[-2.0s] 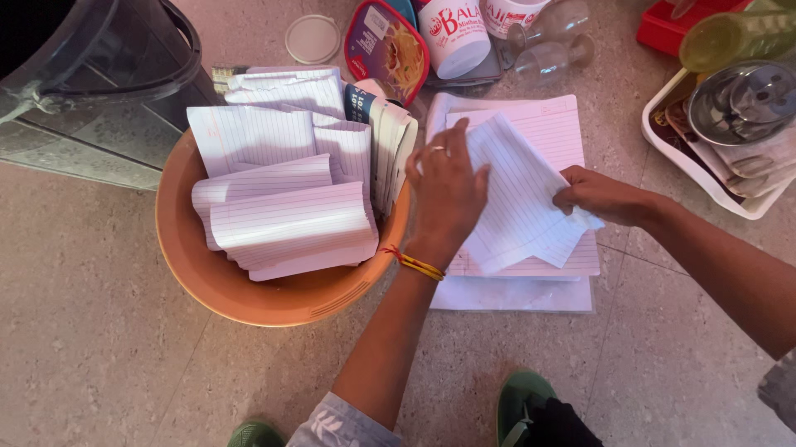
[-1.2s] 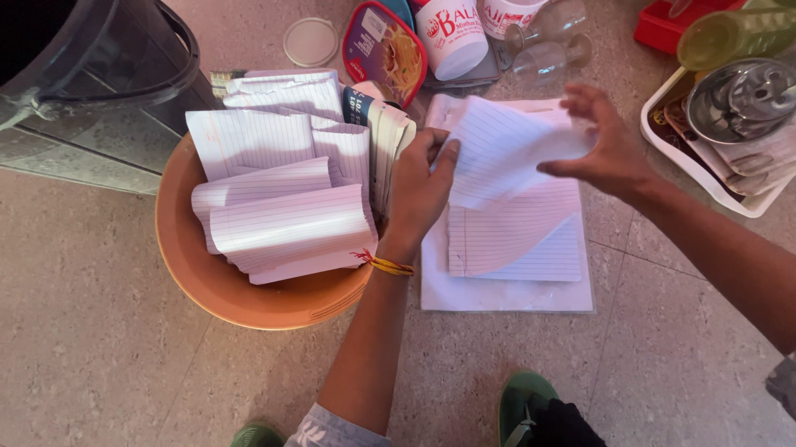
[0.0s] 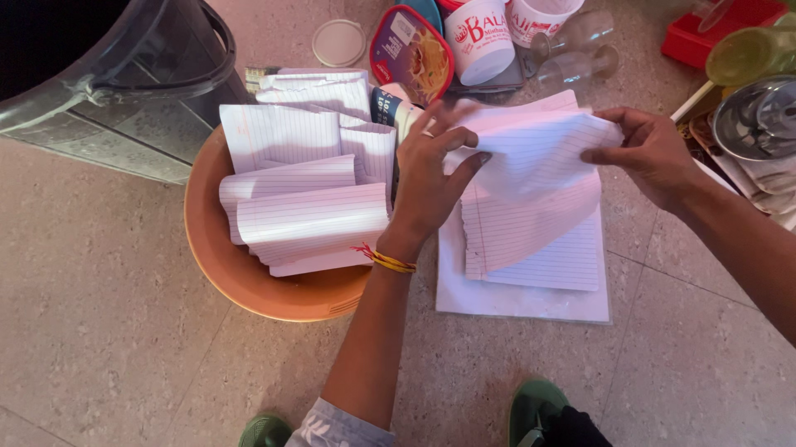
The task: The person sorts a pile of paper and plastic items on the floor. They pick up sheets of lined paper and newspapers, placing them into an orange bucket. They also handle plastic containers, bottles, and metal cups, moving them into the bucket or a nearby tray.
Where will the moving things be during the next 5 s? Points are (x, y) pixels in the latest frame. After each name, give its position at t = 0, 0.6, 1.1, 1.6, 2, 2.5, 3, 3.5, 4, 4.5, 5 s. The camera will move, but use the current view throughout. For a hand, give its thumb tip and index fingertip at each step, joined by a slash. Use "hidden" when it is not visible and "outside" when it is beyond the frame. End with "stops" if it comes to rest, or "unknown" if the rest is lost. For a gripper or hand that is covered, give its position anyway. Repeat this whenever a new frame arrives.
lined paper sheet: (537, 151) (469, 135) (330, 192) (323, 212) (311, 216) (314, 210) stops
lined paper sheet: (529, 221) (529, 221) (529, 221) (529, 221) (529, 221) (529, 221) (541, 185) (539, 171) (542, 151) (567, 126) (572, 111)
left hand: (485, 156)/(475, 142) (390, 108)/(393, 95) (250, 189)/(240, 172) (265, 222)/(243, 208) (241, 205)/(207, 168) (433, 174)/(429, 133) (507, 217)/(481, 177) (513, 216)/(486, 183) (504, 207)/(507, 181) (507, 205)/(476, 152) (504, 215)/(503, 190)
right hand: (590, 159)/(587, 130) (569, 130)/(558, 127) (433, 179)/(425, 177) (417, 204)/(403, 183) (444, 192)/(436, 176) (533, 183)/(531, 171) (581, 200)/(596, 180) (571, 194)/(582, 181) (589, 179)/(592, 163) (613, 162)/(608, 153) (622, 145)/(609, 135)

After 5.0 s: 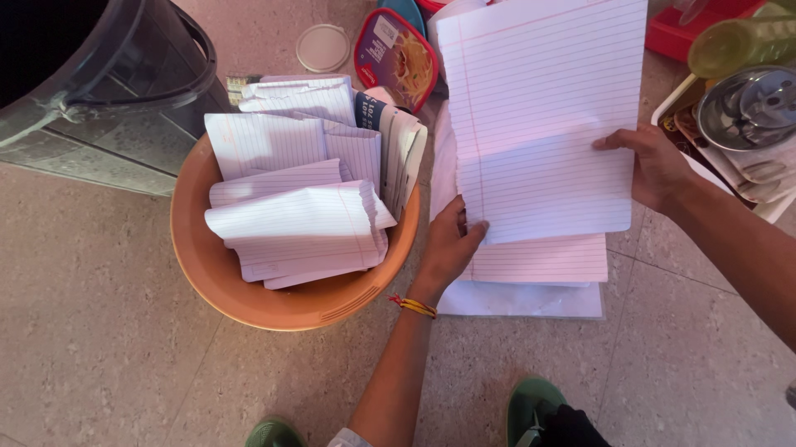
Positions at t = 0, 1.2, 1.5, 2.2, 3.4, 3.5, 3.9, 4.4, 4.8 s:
lined paper sheet: (544, 118) (498, 149) (476, 155) (453, 131) (305, 212) (310, 217) (303, 211) (300, 217) (298, 210)
left hand: (486, 223)/(484, 197) (457, 185)/(434, 132) (444, 184)/(418, 127) (395, 158)/(386, 134) (241, 214)/(232, 186) (256, 217)/(247, 192) (254, 218)/(228, 191) (268, 209)/(193, 207) (278, 202)/(214, 182)
right hand: (601, 146)/(588, 136) (555, 187)/(545, 110) (555, 181)/(532, 126) (555, 136)/(556, 124) (464, 194)/(455, 181) (463, 195)/(454, 182) (454, 193)/(448, 183) (412, 222)/(390, 195) (405, 241)/(377, 199)

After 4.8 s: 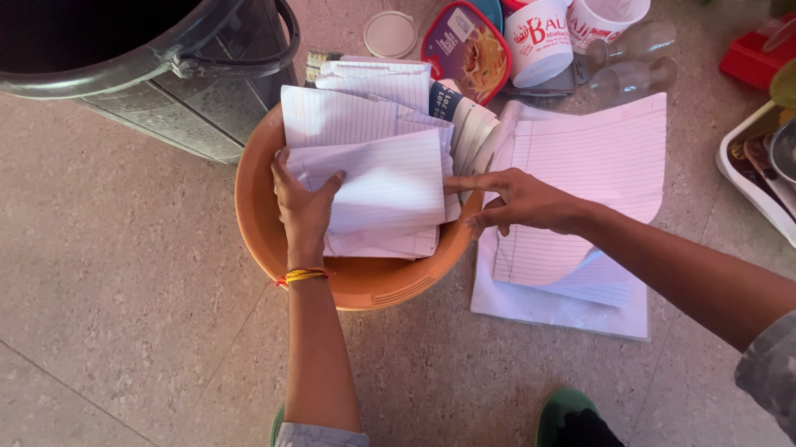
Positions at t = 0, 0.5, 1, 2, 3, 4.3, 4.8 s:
lined paper sheet: (576, 186) (576, 186) (576, 186) (581, 183) (589, 189) (751, 83) (646, 85)
left hand: (344, 175)/(286, 148) (352, 179)/(285, 134) (370, 175)/(336, 120) (523, 248)/(513, 211) (516, 239)/(523, 213) (570, 152)/(584, 112) (491, 157)/(490, 103)
right hand: (471, 227)/(444, 184) (481, 225)/(454, 199) (531, 194)/(520, 182) (622, 230)/(622, 210) (621, 218)/(627, 199) (681, 167)/(683, 101) (634, 140)/(611, 133)

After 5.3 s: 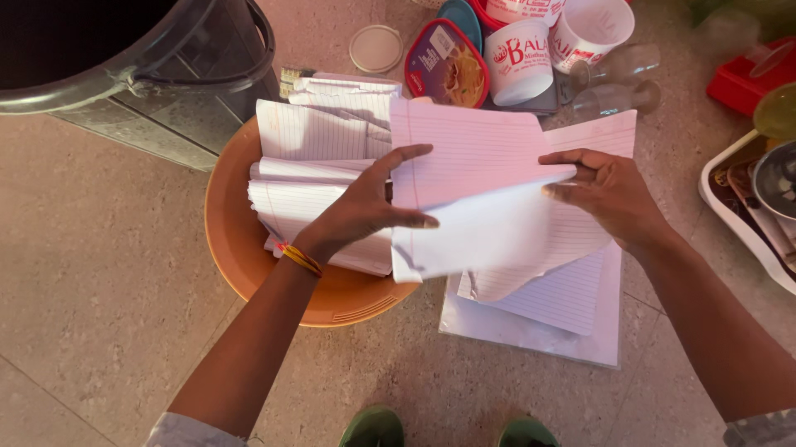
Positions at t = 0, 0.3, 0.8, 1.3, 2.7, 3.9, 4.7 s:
lined paper sheet: (475, 189) (473, 169) (423, 124) (331, 221) (345, 221) (352, 227) (352, 227)
lined paper sheet: (566, 230) (566, 230) (566, 230) (566, 230) (566, 230) (567, 228) (579, 213)
left hand: (431, 228)/(428, 153) (421, 188)/(426, 164) (362, 96)/(351, 124) (342, 123)/(307, 135) (373, 192)/(383, 128) (504, 259)/(495, 205) (509, 248)/(496, 202)
right hand: (547, 193)/(540, 164) (555, 172)/(549, 160) (538, 179)/(527, 167) (472, 259)/(427, 203) (419, 216)/(415, 203) (601, 229)/(631, 197) (625, 224)/(617, 210)

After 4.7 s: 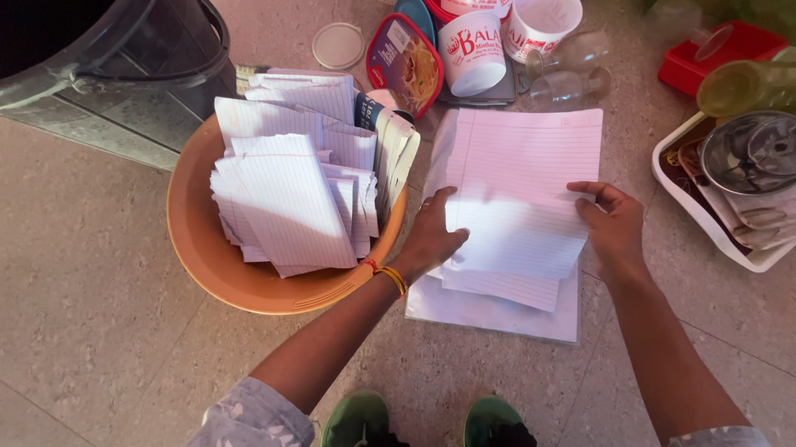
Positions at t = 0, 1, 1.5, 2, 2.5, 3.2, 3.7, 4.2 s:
lined paper sheet: (520, 192) (511, 128) (410, 133) (265, 156) (271, 192) (279, 214) (270, 208) (270, 208)
lined paper sheet: (510, 288) (510, 288) (510, 288) (510, 288) (510, 288) (510, 288) (510, 288) (522, 178)
left hand: (466, 233)/(452, 188) (448, 163)/(454, 117) (346, 104)/(326, 83) (205, 82)/(203, 68) (209, 147)/(196, 134) (214, 158)/(194, 134) (377, 143)/(372, 106) (506, 234)/(494, 178)
right hand: (577, 204)/(568, 189) (591, 173)/(605, 127) (538, 131)/(540, 111) (414, 152)/(419, 143) (356, 185)/(355, 166) (372, 198)/(365, 181) (501, 176)/(503, 161) (571, 209)/(576, 184)

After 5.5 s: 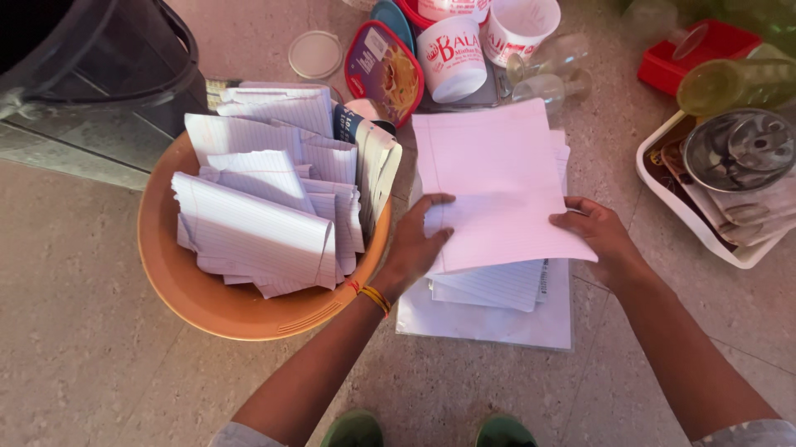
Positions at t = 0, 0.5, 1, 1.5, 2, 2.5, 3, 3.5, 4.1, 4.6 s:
lined paper sheet: (495, 189) (491, 204) (492, 199) (469, 159) (417, 145) (287, 154) (242, 213) (278, 251) (259, 244) (259, 244)
left hand: (452, 232)/(453, 202) (454, 240)/(438, 193) (454, 242)/(442, 170) (418, 210)/(411, 157) (363, 203)/(348, 133) (202, 135)/(197, 127) (185, 186)/(170, 164) (229, 233)/(188, 199) (305, 176)/(282, 127) (453, 242)/(437, 188)
right hand: (555, 220)/(555, 208) (540, 240)/(532, 200) (548, 244)/(547, 184) (542, 203)/(550, 205) (507, 192)/(505, 133) (423, 149)/(425, 134) (329, 214)/(337, 203) (378, 225)/(384, 196) (475, 204)/(478, 181) (517, 232)/(542, 189)

